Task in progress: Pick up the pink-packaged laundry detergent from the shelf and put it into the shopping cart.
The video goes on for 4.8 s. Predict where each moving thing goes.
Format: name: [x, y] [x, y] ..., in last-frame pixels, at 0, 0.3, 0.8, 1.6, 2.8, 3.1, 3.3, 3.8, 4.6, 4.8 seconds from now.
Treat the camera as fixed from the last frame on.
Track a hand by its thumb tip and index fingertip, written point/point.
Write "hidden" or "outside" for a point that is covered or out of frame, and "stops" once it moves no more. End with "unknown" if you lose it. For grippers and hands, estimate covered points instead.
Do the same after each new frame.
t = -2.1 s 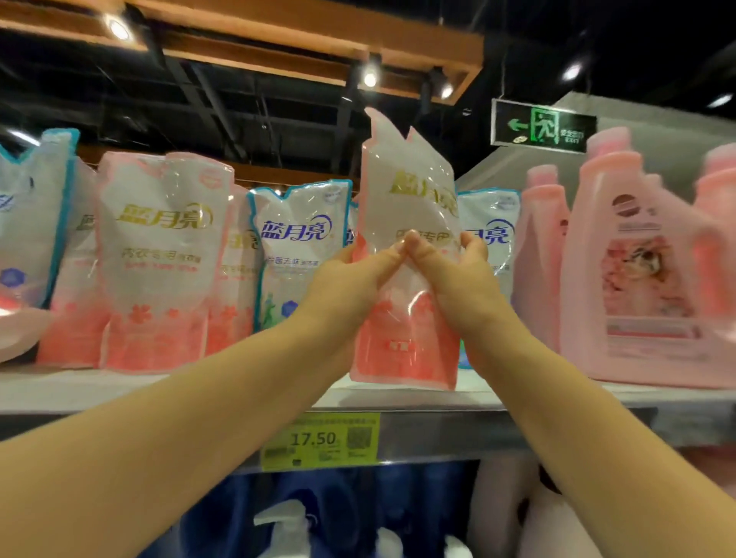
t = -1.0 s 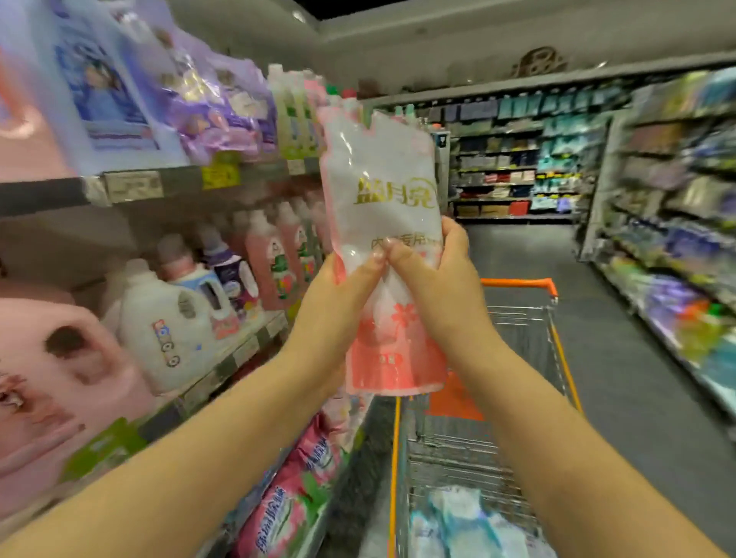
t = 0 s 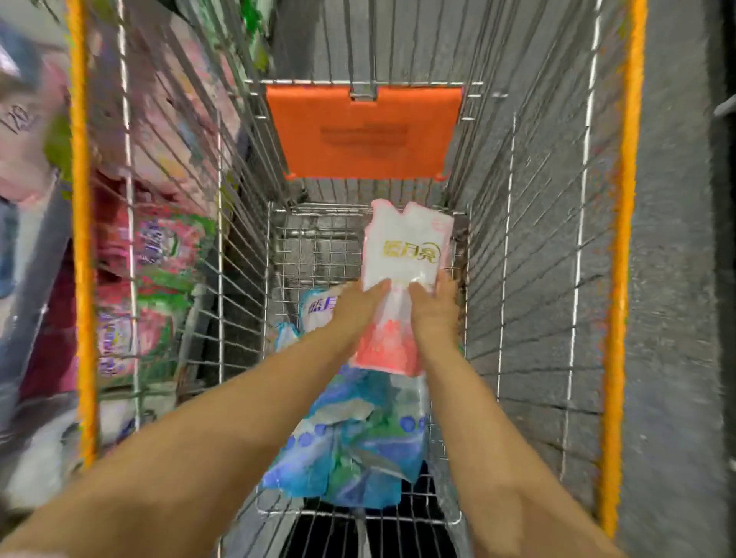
pink and white detergent pouch: [399, 288] [409, 316] [416, 305] stops
left hand: [394, 281]/[389, 287] [408, 315]/[403, 307] [394, 296]/[394, 288] unknown
right hand: [408, 283]/[417, 271] [415, 305]/[425, 295] [414, 288]/[416, 280] unknown

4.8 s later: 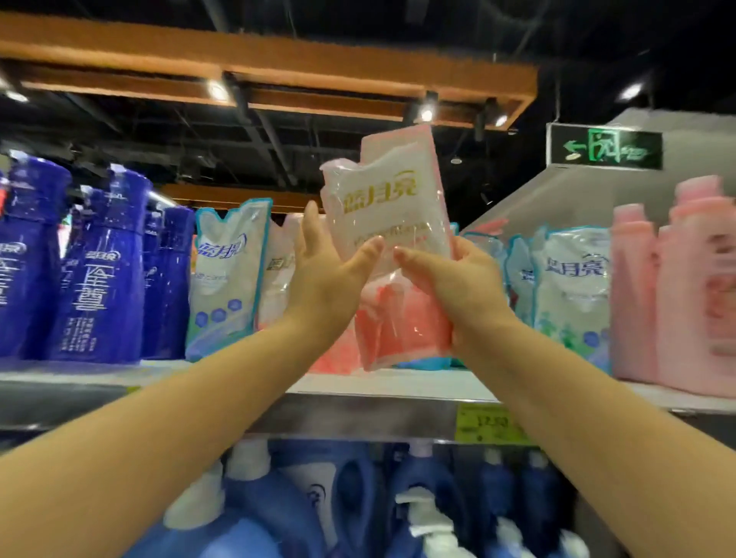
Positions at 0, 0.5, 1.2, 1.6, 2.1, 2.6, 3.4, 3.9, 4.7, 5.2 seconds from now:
pink and white detergent pouch: [393, 247] outside hidden hidden hidden hidden hidden hidden hidden hidden
left hand: [380, 234]/[322, 193] outside unknown
right hand: [387, 256]/[402, 245] outside unknown

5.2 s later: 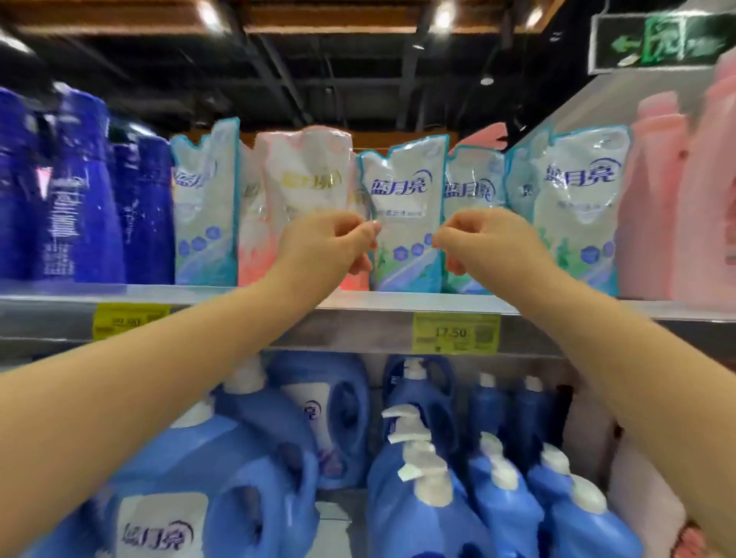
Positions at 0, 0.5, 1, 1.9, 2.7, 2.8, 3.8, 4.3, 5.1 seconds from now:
pink and white detergent pouch: [308, 205] [310, 216] [306, 217] [404, 119] hidden hidden hidden hidden hidden
left hand: [372, 218]/[376, 247] [312, 233]/[260, 177] [302, 247]/[265, 195] [441, 175]/[415, 103] unknown
right hand: [438, 236]/[437, 257] [315, 231]/[331, 219] [283, 237]/[304, 236] [383, 159]/[404, 140] unknown

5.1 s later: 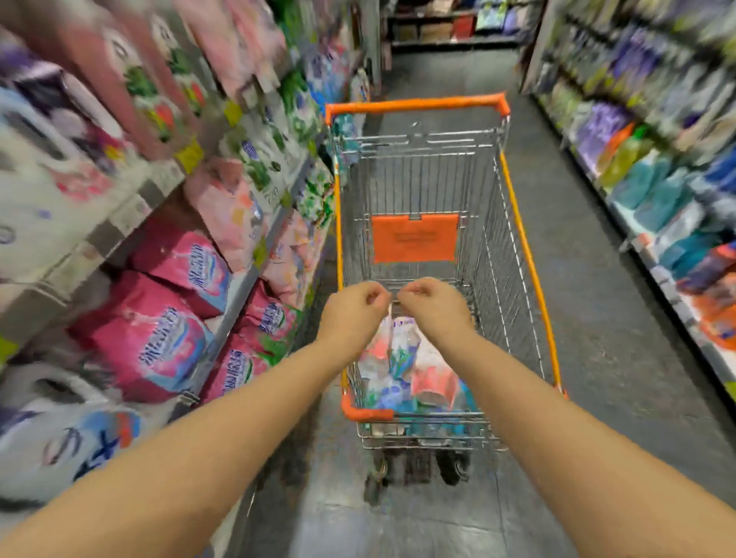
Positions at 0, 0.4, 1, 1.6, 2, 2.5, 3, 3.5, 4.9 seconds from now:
left hand: [385, 294]/[390, 309] [285, 359]/[310, 380] unknown
right hand: [397, 293]/[397, 291] [301, 344]/[299, 360] unknown

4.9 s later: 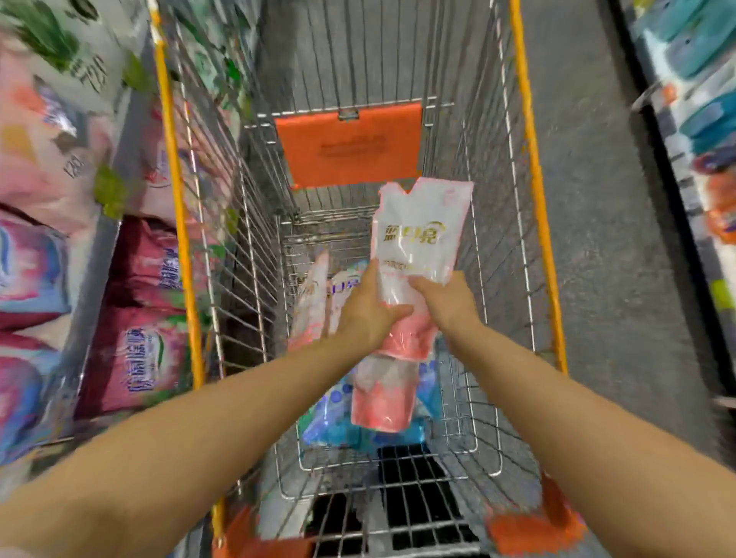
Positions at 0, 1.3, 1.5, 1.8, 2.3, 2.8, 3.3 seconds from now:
left hand: [411, 310]/[386, 261] [387, 298]/[397, 282] [312, 302]/[334, 286] unknown
right hand: [409, 280]/[421, 271] [413, 294]/[410, 276] [357, 300]/[348, 276] unknown

